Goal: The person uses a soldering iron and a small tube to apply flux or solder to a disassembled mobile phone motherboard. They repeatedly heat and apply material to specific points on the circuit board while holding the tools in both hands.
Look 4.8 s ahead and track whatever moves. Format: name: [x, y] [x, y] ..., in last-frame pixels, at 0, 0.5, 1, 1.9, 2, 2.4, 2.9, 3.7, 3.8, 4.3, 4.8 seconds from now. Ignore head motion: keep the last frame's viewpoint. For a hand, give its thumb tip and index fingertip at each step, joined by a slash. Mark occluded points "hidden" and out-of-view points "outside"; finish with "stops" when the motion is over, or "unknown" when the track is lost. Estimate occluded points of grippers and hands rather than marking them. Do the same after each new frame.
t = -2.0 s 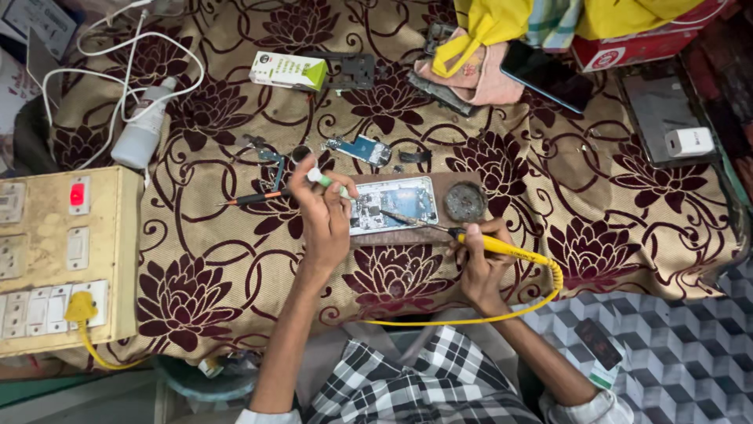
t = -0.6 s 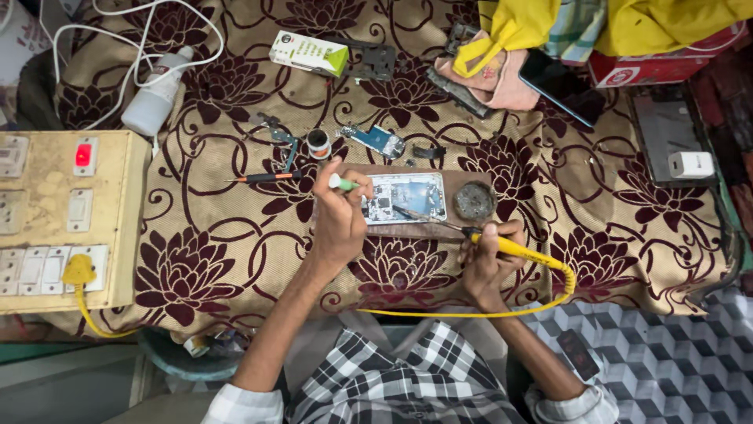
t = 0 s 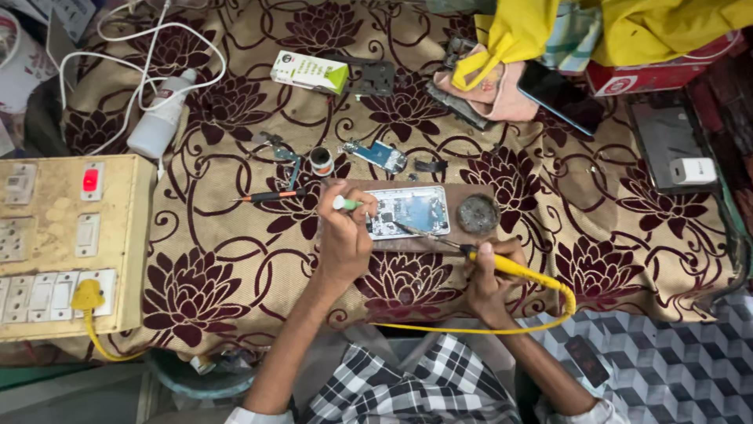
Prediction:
yellow soldering iron: [488, 258] [474, 237] [469, 281] [470, 282] [472, 281] [481, 265] stops
green and white tube-shaped tool: [349, 205] [340, 196] [338, 188] [334, 185] [337, 187] [323, 200] [336, 201] [337, 205] [339, 205] stops
left hand: [360, 204]/[350, 185] [349, 197]/[341, 176] [344, 189]/[341, 171] [343, 187]/[337, 168] [348, 190]/[336, 170] [330, 199]/[323, 179] [342, 202]/[340, 188] [346, 208]/[338, 188] [347, 207]/[340, 187] stops
right hand: [486, 246]/[485, 253] [455, 219]/[465, 241] [453, 263]/[455, 262] [465, 277]/[470, 274] [463, 280]/[469, 274] [474, 274]/[485, 255] [476, 266]/[489, 253] [480, 265]/[487, 254] [477, 265]/[484, 255] stops

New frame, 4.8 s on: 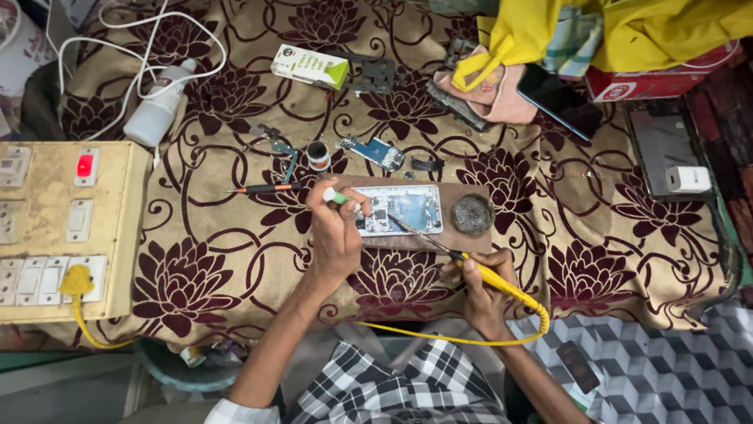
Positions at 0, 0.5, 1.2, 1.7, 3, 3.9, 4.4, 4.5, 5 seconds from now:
yellow soldering iron: [473, 265] [476, 261] [488, 254] [488, 250] [471, 257] [482, 208] [480, 230] [480, 235] [491, 252]
left hand: [348, 200]/[340, 179] [347, 199]/[343, 187] [342, 200]/[335, 181] [356, 206]/[346, 196] [347, 201]/[344, 191] [345, 197]/[341, 190] [343, 200]/[336, 185] stops
right hand: [471, 260]/[477, 261] [472, 258]/[476, 256] [492, 243]/[484, 244] [492, 238]/[485, 237] [468, 240]/[471, 256] [484, 190]/[473, 206] [475, 218]/[470, 233] [480, 218]/[470, 240] [494, 232]/[482, 245]

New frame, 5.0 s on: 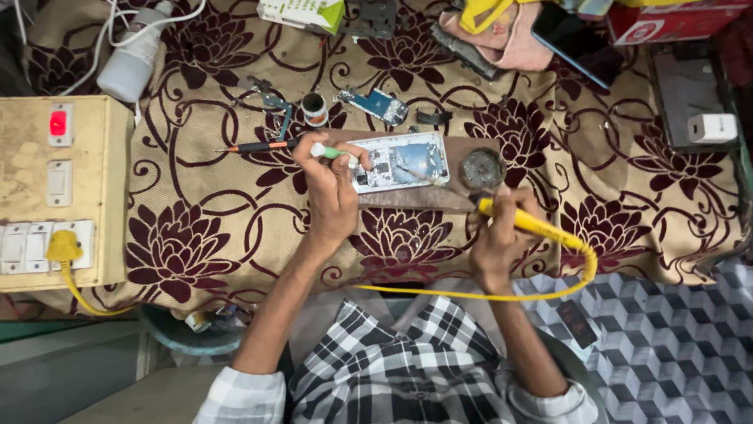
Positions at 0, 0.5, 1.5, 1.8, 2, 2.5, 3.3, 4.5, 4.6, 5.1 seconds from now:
yellow soldering iron: [499, 211] [495, 197] [481, 224] [484, 217] [485, 216] [468, 240] [495, 212] [495, 213] [494, 213] [493, 173]
right hand: [504, 189]/[490, 203] [501, 179]/[489, 196] [482, 203]/[470, 217] [488, 197]/[477, 214] [486, 196]/[475, 210] [457, 225]/[462, 224] [497, 216]/[504, 205] [498, 200]/[495, 209] [497, 200]/[498, 210] [475, 143]/[489, 175]

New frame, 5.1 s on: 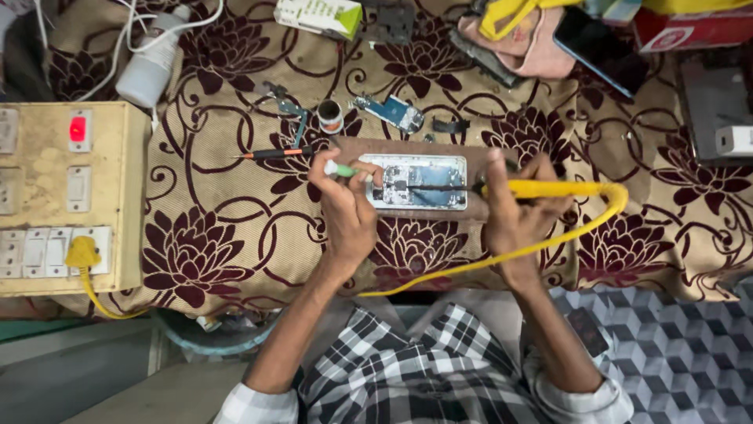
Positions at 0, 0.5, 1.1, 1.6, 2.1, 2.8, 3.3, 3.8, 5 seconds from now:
yellow soldering iron: [512, 188] [520, 206] [521, 219] [515, 221] [517, 219] [524, 231] [514, 242] [516, 230] [517, 226]
right hand: [494, 158]/[507, 191] [529, 178]/[525, 204] [527, 196]/[507, 216] [516, 205]/[509, 220] [520, 201]/[508, 229] [532, 218]/[516, 231] [520, 227]/[513, 238] [519, 211]/[518, 227] [507, 220]/[509, 218]

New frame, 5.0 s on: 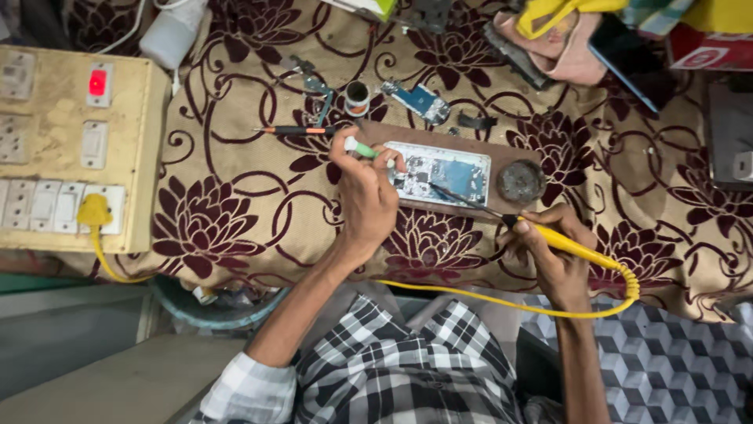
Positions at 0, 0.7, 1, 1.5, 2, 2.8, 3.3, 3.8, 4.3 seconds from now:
left hand: [375, 159]/[360, 130] [376, 163]/[364, 134] [378, 159]/[366, 138] [380, 160]/[369, 142] [383, 159]/[371, 139] [392, 154]/[370, 134] stops
right hand: [524, 223]/[526, 221] [521, 231]/[515, 228] [523, 234]/[531, 216] [550, 214]/[535, 215] [534, 216]/[529, 219] [542, 230]/[544, 231] [540, 225]/[536, 230] stops

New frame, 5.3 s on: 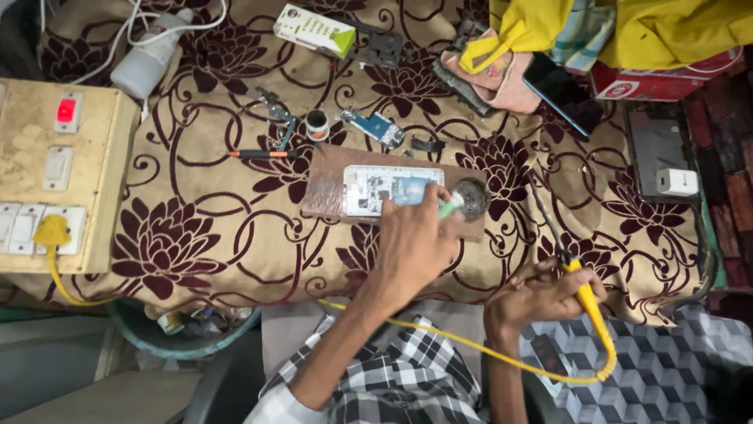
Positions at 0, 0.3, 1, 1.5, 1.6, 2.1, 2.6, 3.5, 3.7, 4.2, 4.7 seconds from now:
yellow soldering iron: [574, 271] [586, 284] [548, 305] [567, 306] [564, 295] [516, 313] [571, 333] [547, 333] [538, 328] [538, 319] [548, 297]
green and white tube-shaped tool: [447, 208] [462, 210] [456, 251] [398, 207] [402, 200] [411, 248] [416, 306] [414, 310] [423, 309] [416, 300] [441, 263]
round dark metal tin: [471, 198] [471, 198] [472, 208] [421, 198] [418, 197] [433, 213] [439, 222] [436, 239] [447, 241] [434, 242] [461, 229]
left hand: [453, 216]/[443, 201] [476, 230]/[433, 182] [467, 233]/[458, 187] [435, 216]/[410, 170] [426, 219]/[408, 171] [439, 237]/[424, 186] [429, 250]/[410, 216] [439, 257]/[409, 221] [444, 268]/[422, 221] [440, 258]/[415, 223] [464, 255]/[445, 216]
right hand: [590, 275]/[578, 273] [602, 294]/[590, 289] [559, 308]/[575, 307] [581, 308]/[580, 307] [581, 298]/[579, 301] [513, 316]/[546, 314] [617, 284]/[620, 309] [565, 332]/[577, 339] [556, 321]/[566, 326] [551, 318]/[558, 323] [551, 285]/[556, 297]

